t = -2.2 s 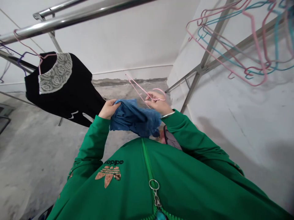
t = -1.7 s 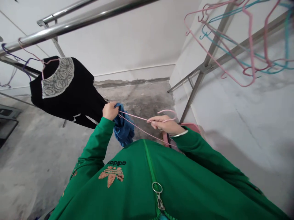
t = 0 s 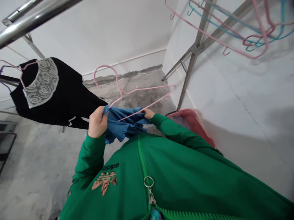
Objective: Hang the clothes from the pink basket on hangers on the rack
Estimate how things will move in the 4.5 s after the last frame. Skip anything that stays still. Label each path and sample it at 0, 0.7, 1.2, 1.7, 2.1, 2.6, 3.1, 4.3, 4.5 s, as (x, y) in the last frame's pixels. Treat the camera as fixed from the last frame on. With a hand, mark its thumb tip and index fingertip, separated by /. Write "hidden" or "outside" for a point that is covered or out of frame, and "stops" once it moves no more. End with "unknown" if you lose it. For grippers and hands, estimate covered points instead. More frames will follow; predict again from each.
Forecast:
blue ruffled blouse: (124, 122) (125, 119) (126, 116) (127, 118) (131, 116) (139, 109) (142, 108) (140, 112) (141, 111)
pink wire hanger: (128, 102) (122, 109) (120, 106) (125, 106) (121, 109) (130, 98) (132, 100) (121, 103) (121, 104)
left hand: (107, 111)/(110, 113) (104, 115)/(105, 116) (101, 114)/(103, 109) (104, 114)/(107, 109) (104, 111)/(106, 105) (110, 116)/(107, 107) (114, 105)/(115, 104) (105, 109)/(107, 109) (105, 110)/(107, 112)
right hand: (146, 115)/(142, 112) (157, 100)/(153, 99) (160, 108)/(155, 106) (153, 98)/(151, 97) (142, 101)/(143, 102) (152, 92)/(151, 93) (156, 93)/(153, 93) (159, 92)/(156, 93) (156, 93)/(154, 93)

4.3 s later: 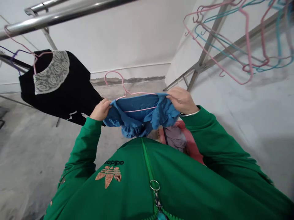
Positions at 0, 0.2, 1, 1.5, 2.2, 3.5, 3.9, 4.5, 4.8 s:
blue ruffled blouse: (140, 116) (140, 115) (115, 116) (79, 109) (79, 81) stops
pink wire hanger: (130, 101) (129, 102) (101, 82) (54, 61) (53, 57) stops
light gray shirt: (175, 138) (175, 138) hidden hidden hidden hidden (181, 140) (158, 110) (143, 94)
left hand: (112, 105)/(113, 106) (112, 107)/(113, 109) (106, 128)/(108, 125) (98, 141)/(101, 139) (102, 141)/(105, 139) (140, 147)/(140, 148) (148, 138)/(148, 139) unknown
right hand: (167, 96)/(163, 97) (164, 97)/(161, 97) (123, 94)/(122, 94) (68, 78)/(71, 81) (86, 103)/(87, 102) unknown

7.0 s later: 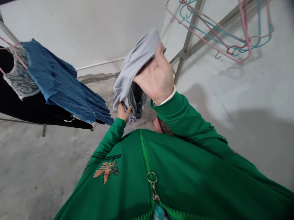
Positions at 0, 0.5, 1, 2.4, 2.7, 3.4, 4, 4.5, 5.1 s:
light gray shirt: (132, 76) (143, 83) (129, 103) hidden (125, 103) (130, 108) (141, 108) (128, 102) (119, 111)
pink wire hanger: (212, 26) (212, 26) (212, 26) (189, 53) (166, 100) (146, 114) (151, 88) (148, 60) (134, 63)
right hand: (155, 37)/(133, 33) (185, 38)/(178, 39) (170, 68)/(165, 68) (188, 73)/(188, 72) (175, 97)/(170, 98) (146, 109)/(145, 113) (159, 81)/(158, 81) (138, 118)/(135, 115) (133, 113)/(133, 111)

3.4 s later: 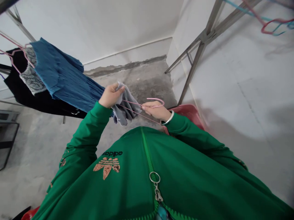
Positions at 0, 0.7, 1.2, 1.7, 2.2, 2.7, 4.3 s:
light gray shirt: (125, 105) (139, 105) (127, 98) (118, 107) (124, 109) (133, 101) (130, 94)
pink wire hanger: (143, 112) (154, 83) (152, 52) (133, 57) (124, 91) (128, 89) (123, 82)
left hand: (125, 88)/(123, 91) (126, 89)/(126, 88) (125, 77)/(122, 79) (109, 87)/(108, 86) (98, 101)/(101, 100) (100, 97)/(101, 96) (91, 94)/(96, 91)
right hand: (141, 107)/(142, 111) (156, 77)/(156, 77) (139, 114)/(138, 110) (136, 108)/(137, 106) (152, 95)/(151, 92) (168, 78)/(169, 74) (159, 80)/(157, 78)

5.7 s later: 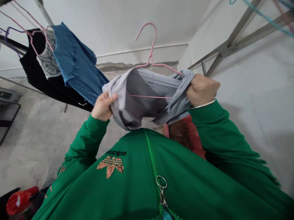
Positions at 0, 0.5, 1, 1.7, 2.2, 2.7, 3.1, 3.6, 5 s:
light gray shirt: (147, 99) (149, 105) (149, 103) (144, 107) (145, 98) (140, 98) (141, 101) (144, 99) (150, 101)
pink wire hanger: (151, 78) (150, 92) (156, 91) (146, 95) (133, 89) (131, 88) (130, 90) (128, 87) (138, 93)
left hand: (119, 95)/(118, 92) (115, 93)/(111, 93) (105, 92)/(105, 87) (125, 91)/(123, 92) (112, 89)/(111, 91) (111, 87)/(109, 91) (111, 88)/(108, 91) (115, 91)/(111, 93) (125, 95)/(123, 99)
right hand: (191, 85)/(187, 87) (186, 95)/(179, 97) (191, 101)/(183, 100) (182, 96)/(172, 97) (203, 79)/(195, 84) (186, 90)/(188, 81) (181, 96)/(177, 97) (182, 84)/(181, 86) (185, 87)/(184, 87)

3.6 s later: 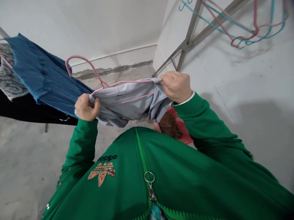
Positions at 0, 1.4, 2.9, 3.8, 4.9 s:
light gray shirt: (128, 103) (134, 103) (118, 103) (120, 102) (131, 107)
pink wire hanger: (109, 94) (122, 98) (109, 92) (103, 94) (116, 89)
left hand: (97, 100)/(93, 103) (109, 102)/(108, 106) (90, 93)/(91, 100) (87, 96)/(87, 98) (107, 117)/(110, 110)
right hand: (158, 82)/(158, 85) (162, 85)/(161, 85) (147, 98)/(146, 97) (160, 74)/(160, 69) (145, 98)/(146, 99)

